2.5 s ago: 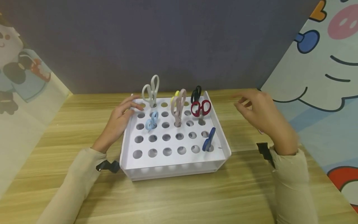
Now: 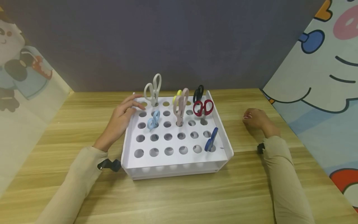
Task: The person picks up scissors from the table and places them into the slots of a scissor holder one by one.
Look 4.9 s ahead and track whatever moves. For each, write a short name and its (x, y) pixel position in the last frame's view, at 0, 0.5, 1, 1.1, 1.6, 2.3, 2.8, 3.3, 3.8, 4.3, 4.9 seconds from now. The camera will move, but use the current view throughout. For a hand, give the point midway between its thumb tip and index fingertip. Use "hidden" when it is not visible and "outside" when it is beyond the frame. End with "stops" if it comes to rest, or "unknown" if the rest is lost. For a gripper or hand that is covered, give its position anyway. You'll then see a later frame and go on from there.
small pink scissors: hidden (246, 117) (254, 123) (253, 123) (250, 121) (248, 116) (246, 112) (235, 107) (234, 102) (233, 100) (186, 133)
right hand: (248, 118) (246, 118) (245, 114) (244, 113) (242, 111) (243, 106) (241, 103) (236, 100) (235, 101) (235, 102) (189, 136)

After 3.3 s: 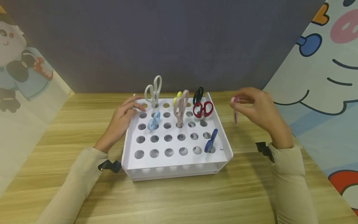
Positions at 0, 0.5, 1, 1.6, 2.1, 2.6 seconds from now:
small pink scissors: (235, 109) (233, 104) (233, 102) (189, 130) (154, 140) (153, 148)
right hand: (235, 102) (234, 103) (234, 103) (190, 136) (153, 148) (151, 154)

